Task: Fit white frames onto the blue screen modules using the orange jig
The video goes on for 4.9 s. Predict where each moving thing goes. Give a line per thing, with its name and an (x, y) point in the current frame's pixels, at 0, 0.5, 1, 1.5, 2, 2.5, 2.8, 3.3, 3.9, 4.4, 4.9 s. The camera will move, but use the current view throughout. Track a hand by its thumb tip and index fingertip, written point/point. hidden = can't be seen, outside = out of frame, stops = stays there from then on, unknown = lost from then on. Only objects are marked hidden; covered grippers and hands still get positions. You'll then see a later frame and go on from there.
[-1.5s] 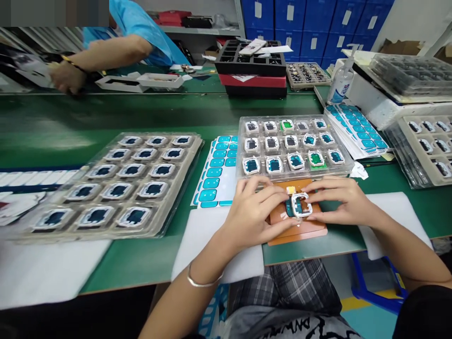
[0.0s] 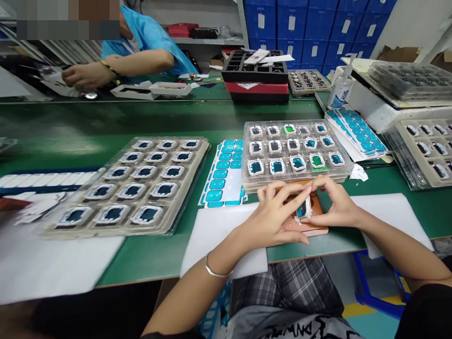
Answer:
white plastic frame: (304, 207) (329, 193) (333, 195) (333, 197) (342, 183) (316, 124) (306, 129) stops
white plastic frame: (293, 144) (293, 144) (293, 144) (293, 144) (293, 144) (293, 144) (293, 144) (294, 146) (309, 194) (306, 196) (296, 203)
blue screen film: (302, 208) (329, 193) (332, 194) (333, 196) (342, 182) (316, 124) (313, 125) (309, 127) (302, 130) stops
blue screen film: hidden hidden hidden hidden (228, 191) (296, 204) (297, 204) (298, 209) (297, 206) stops
left hand: (309, 245)/(311, 189) (286, 217)/(298, 198) (228, 197)/(216, 184) (240, 196)/(222, 193) (227, 194)/(227, 186) (284, 201)/(299, 202) (286, 201)/(292, 202) (283, 202)/(293, 207) (296, 236)/(299, 213) (294, 219)/(297, 212) (292, 210)/(291, 195)
right hand: (303, 217)/(310, 195) (341, 212)/(313, 182) (351, 204)/(317, 186) (353, 210)/(318, 187) (360, 191)/(331, 170) (311, 130)/(311, 117) (306, 132)/(298, 134) (293, 147)/(287, 144) (318, 205)/(313, 202) (318, 206)/(309, 198) (304, 211)/(302, 204)

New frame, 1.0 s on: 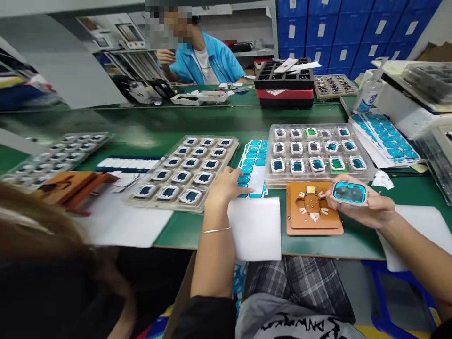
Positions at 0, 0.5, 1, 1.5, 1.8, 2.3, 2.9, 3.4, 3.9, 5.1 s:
white plastic frame: (350, 193) (350, 196) (361, 184) (338, 126) (328, 131) stops
white plastic frame: (314, 147) (314, 147) (314, 147) (314, 147) (314, 147) (315, 147) (327, 193) (324, 195) (313, 200) (323, 200)
blue screen film: (350, 193) (350, 195) (361, 183) (338, 126) (336, 127) (331, 129) (326, 132) stops
blue screen film: hidden hidden (253, 183) (313, 200) (314, 201) (314, 205) (314, 203) (312, 202) (313, 201) (323, 201)
left hand: (251, 189)/(243, 177) (261, 190)/(247, 186) (252, 186)/(252, 179) (302, 196)/(316, 198) (303, 197)/(309, 199) (301, 198)/(310, 204) (310, 230)/(315, 210) (310, 214)/(313, 208) (309, 205)/(309, 192) (321, 226)/(329, 190)
right hand: (369, 203)/(335, 184) (369, 209)/(335, 185) (379, 192)/(350, 171) (334, 132)/(334, 120) (328, 134)/(319, 136) (314, 148)/(308, 145) (335, 204)/(330, 201) (335, 205)/(326, 197) (320, 209)/(319, 201) (317, 215)/(331, 201)

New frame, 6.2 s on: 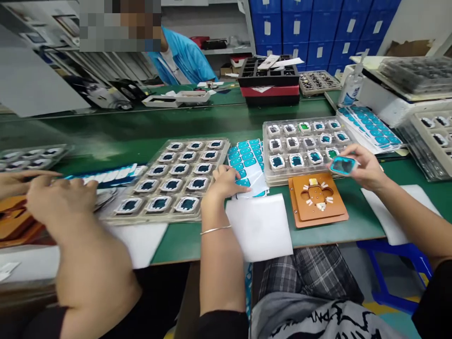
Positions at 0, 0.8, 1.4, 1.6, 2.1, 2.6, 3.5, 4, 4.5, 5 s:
white plastic frame: (343, 166) (309, 141) stops
white plastic frame: (304, 127) (306, 127) (327, 177) (328, 180) (327, 180) (323, 189) (327, 191) (330, 196) (333, 189) (333, 190)
blue screen film: (343, 166) (309, 141) stops
blue screen film: hidden hidden (314, 194) (316, 195) (319, 194) (320, 192) (323, 194) (327, 198) (330, 192) (330, 193)
left hand: (253, 190)/(240, 181) (246, 188)/(241, 181) (309, 190)/(317, 193) (310, 191)/(317, 193) (319, 207)/(318, 196) (321, 207)/(315, 183) (330, 215)/(327, 179) (319, 198)/(318, 203) (322, 205)/(336, 209) (321, 201)/(339, 200)
right hand: (348, 174)/(342, 156) (301, 133)/(299, 127) (334, 185)/(332, 180) (332, 193)/(332, 185) (333, 190)/(330, 183) (328, 199)/(326, 189) (324, 205)/(324, 185) (327, 214)/(323, 186) (337, 209)/(323, 184) (337, 206)/(319, 186)

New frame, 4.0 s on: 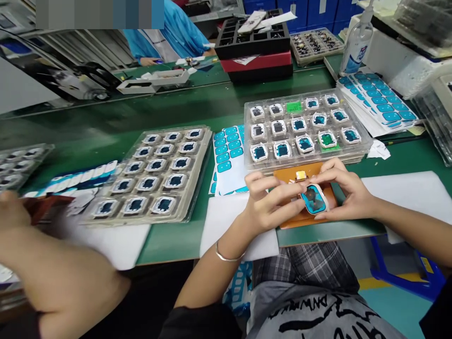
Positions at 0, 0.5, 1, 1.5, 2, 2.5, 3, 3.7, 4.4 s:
white plastic frame: (315, 199) (320, 189) (319, 191) (319, 190) (319, 192) (320, 193) (319, 195) (318, 197) (328, 160)
blue screen film: (314, 199) (318, 191) (317, 192) (316, 192) (317, 193) (317, 195) (317, 197) (316, 199) (330, 157)
left hand: (304, 199)/(303, 205) (308, 205)/(323, 214) (305, 204)/(327, 203) (316, 205)/(310, 183) (315, 205)/(310, 184) (316, 208)/(311, 186) (316, 210)/(313, 189) (313, 211)/(320, 211) (229, 149)/(223, 145)
right hand: (314, 218)/(309, 184) (325, 214)/(311, 180) (325, 210)/(306, 182) (327, 205)/(308, 186) (327, 208)/(310, 188) (326, 210)/(309, 187) (326, 212)/(310, 192) (327, 219)/(307, 189) (333, 172)/(331, 147)

